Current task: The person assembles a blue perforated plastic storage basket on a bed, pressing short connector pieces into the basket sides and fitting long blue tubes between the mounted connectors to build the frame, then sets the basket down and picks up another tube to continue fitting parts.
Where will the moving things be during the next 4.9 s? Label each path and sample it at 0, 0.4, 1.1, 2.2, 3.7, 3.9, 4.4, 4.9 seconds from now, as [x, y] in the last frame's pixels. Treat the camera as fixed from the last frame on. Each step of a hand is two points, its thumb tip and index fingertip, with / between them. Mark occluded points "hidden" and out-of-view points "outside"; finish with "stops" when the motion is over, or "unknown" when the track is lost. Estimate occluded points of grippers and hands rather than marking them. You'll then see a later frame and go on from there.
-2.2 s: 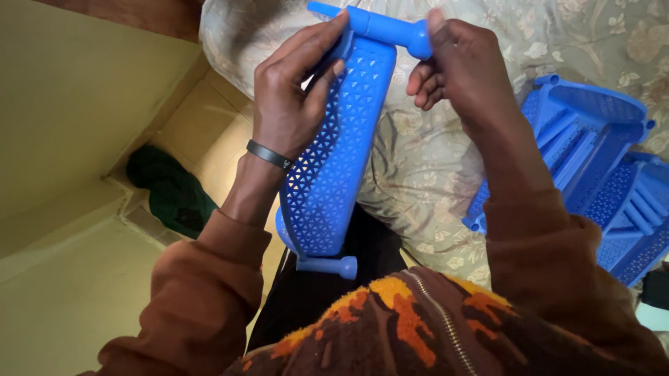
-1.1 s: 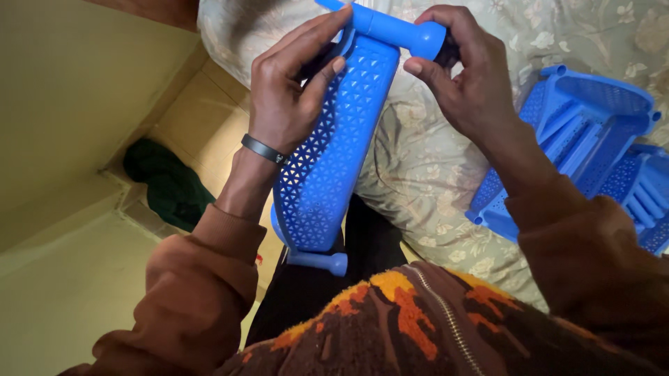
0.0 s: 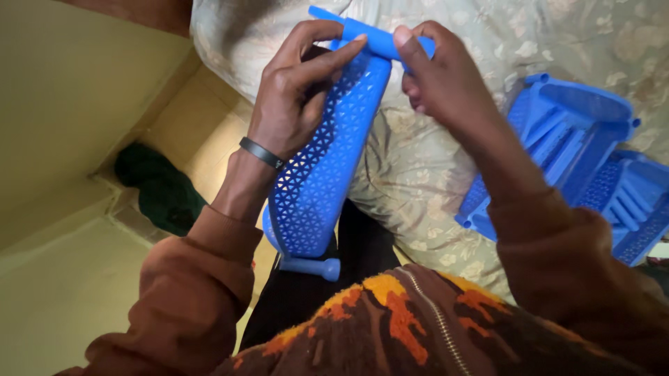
blue perforated plastic basket: [324, 155] [328, 149] [329, 152] [331, 156] [345, 159] [341, 146] [362, 59] [366, 107]
short blue connector with rounded end: [412, 47] [417, 41] [418, 43] [421, 55] [433, 76] [427, 79] [459, 174] [418, 220]
left hand: [316, 89]/[364, 36] [324, 81]/[368, 38] [325, 87]/[370, 34] [332, 90]/[371, 56] [361, 98]/[380, 75] [362, 103]/[376, 78] [355, 15]/outside [355, 55]/[320, 39]
right hand: [400, 38]/[410, 50] [415, 18]/[418, 45] [402, 43]/[418, 43] [424, 35]/[428, 53] outside outside/[437, 5] [449, 135]/[447, 53] [378, 145]/[415, 39]

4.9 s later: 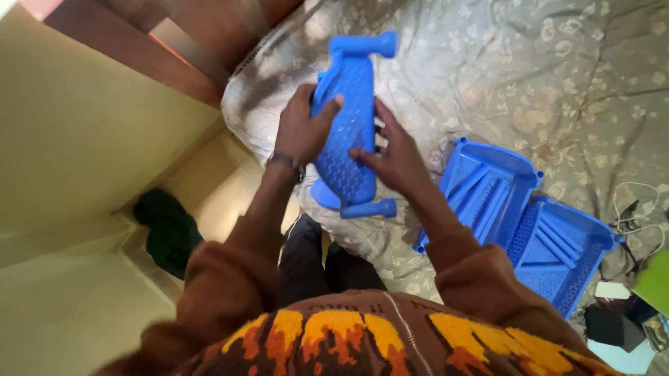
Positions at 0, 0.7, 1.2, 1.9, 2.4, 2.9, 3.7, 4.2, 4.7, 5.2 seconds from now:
blue perforated plastic basket: [347, 131] [395, 211] [425, 207] [438, 117] [441, 177] [457, 188] [516, 126] [464, 167] [403, 96] [361, 136]
short blue connector with rounded end: [378, 209] [370, 291] [401, 284] hidden hidden hidden hidden hidden hidden hidden
left hand: [343, 99]/[323, 91] [429, 117]/[404, 115] [441, 140]/[433, 121] [455, 47]/[435, 63] [492, 73]/[480, 49] [514, 110]/[495, 84] [456, 143]/[465, 103] [502, 103]/[482, 81] [495, 130]/[498, 82] [271, 127]/[243, 101]
right hand: [353, 153]/[377, 95] [478, 128]/[493, 110] [498, 114]/[484, 141] [401, 202]/[452, 124] [563, 50]/[614, 21] [617, 34]/[598, 46] [612, 53]/[638, 40] [539, 81]/[563, 64] [432, 166]/[457, 153] [429, 151]/[433, 139]

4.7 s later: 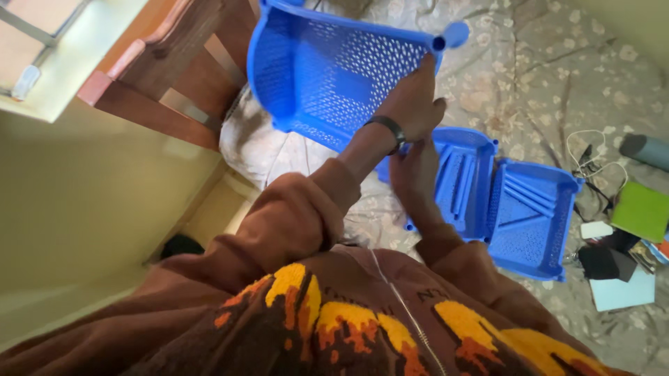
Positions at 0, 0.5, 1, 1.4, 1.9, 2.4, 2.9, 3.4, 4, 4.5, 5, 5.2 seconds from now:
blue perforated plastic basket: [345, 81] [333, 137] [331, 126] [334, 123] [338, 125] [340, 128] stops
long blue plastic tube: [444, 172] [444, 172] [444, 172] [444, 172] [444, 172] [444, 172] [444, 172] [452, 160] [404, 138] [336, 135] [315, 140] [322, 147]
left hand: [434, 99]/[428, 60] [252, 142]/[224, 123] [269, 137]/[268, 130] [276, 146]/[277, 137] [292, 146]/[265, 109] [311, 149]/[286, 107] [375, 174]/[372, 147] [384, 183]/[386, 166] [373, 163]/[370, 149] [326, 139]/[339, 146] [306, 143]/[321, 156] [306, 144]/[320, 159]
right hand: [393, 143]/[413, 129] [397, 138]/[399, 128] [397, 132]/[396, 132] [402, 131]/[403, 135] [391, 143]/[414, 121] [390, 149]/[417, 125] [435, 183]/[434, 188] [433, 186]/[436, 186] [384, 177]/[389, 176] [345, 122]/[346, 121] [381, 78]/[362, 83] [346, 101]/[338, 113]

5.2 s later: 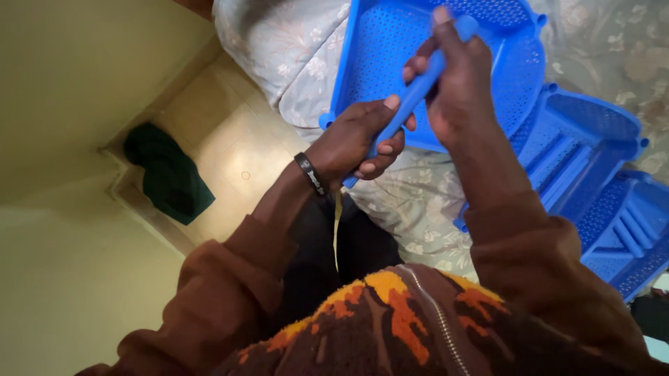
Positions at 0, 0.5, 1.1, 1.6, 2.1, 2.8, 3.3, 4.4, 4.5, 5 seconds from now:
blue perforated plastic basket: [423, 65] [423, 65] [423, 65] [423, 65] [430, 75] [433, 69] [442, 61] [429, 72] [425, 72] [420, 70]
long blue plastic tube: [410, 100] [330, 95] [366, 162] [351, 169] [327, 169] [306, 155] [368, 146] [404, 182] [404, 184] [400, 176]
left hand: [393, 99]/[410, 129] [249, 55]/[268, 53] [326, 119]/[333, 119] [338, 119]/[351, 132] [342, 120]/[354, 123] [344, 108]/[353, 110] [347, 97]/[353, 95] [369, 65]/[342, 34] [368, 64]/[341, 33] [368, 50]/[331, 20]
right hand: [474, 15]/[447, 34] [394, 112]/[380, 103] [394, 183]/[406, 172] [381, 181]/[389, 176] [364, 178]/[362, 154] [333, 150]/[349, 148] [416, 148]/[423, 133] [420, 181]/[411, 148] [417, 187]/[418, 144] [415, 186]/[411, 139]

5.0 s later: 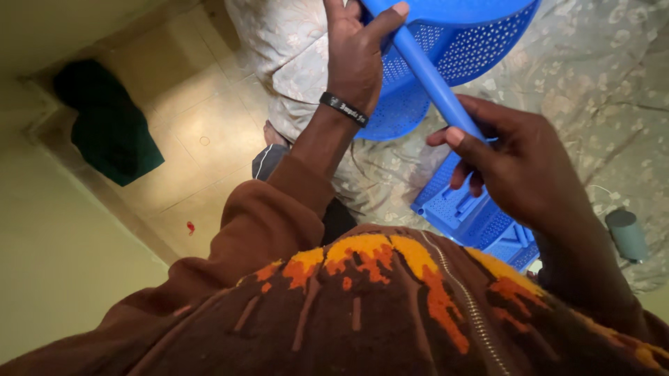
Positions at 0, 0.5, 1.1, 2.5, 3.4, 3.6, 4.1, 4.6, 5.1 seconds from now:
blue perforated plastic basket: [439, 42] [436, 35] [446, 36] outside outside outside outside outside outside
long blue plastic tube: [455, 113] [457, 106] [464, 110] [601, 140] outside outside outside outside outside
left hand: [402, 7]/outside [391, 8]/outside [419, 25]/outside outside outside outside unknown
right hand: [445, 136]/[442, 94] [462, 139]/[454, 100] [457, 126]/[456, 99] [568, 165]/[604, 119] outside outside outside outside outside

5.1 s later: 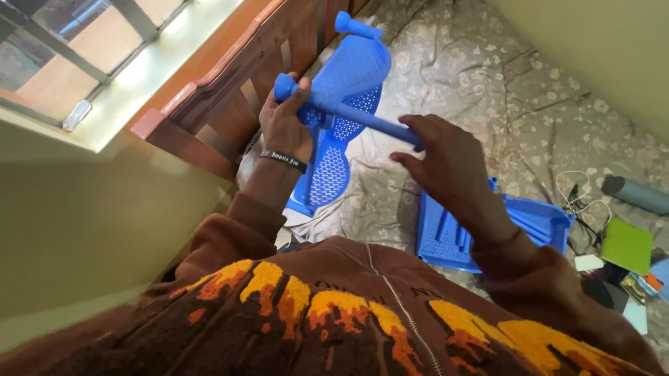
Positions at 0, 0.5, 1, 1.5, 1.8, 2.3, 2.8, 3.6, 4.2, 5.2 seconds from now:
blue perforated plastic basket: [340, 120] [377, 92] [425, 115] [433, 128] [440, 119] [427, 124] [394, 161] [450, 123] [436, 123] [421, 176]
long blue plastic tube: [402, 134] [401, 152] [438, 182] [459, 185] [483, 186] [450, 188] [461, 162] [444, 189] [473, 178] [517, 162]
left hand: [305, 86]/[295, 76] [353, 72]/[345, 55] [413, 80]/[410, 64] [424, 91]/[421, 76] [437, 85]/[432, 65] [408, 91]/[403, 73] [353, 90]/[354, 94] [434, 107]/[431, 90] [431, 81]/[428, 72] [405, 99]/[406, 120]
right hand: [394, 154]/[402, 132] [415, 167]/[411, 176] [451, 206]/[441, 204] [475, 217]/[467, 212] [475, 226]/[496, 208] [461, 224]/[463, 209] [486, 180]/[500, 170] [459, 220]/[446, 231] [507, 208]/[504, 200] [658, 172]/[619, 186]

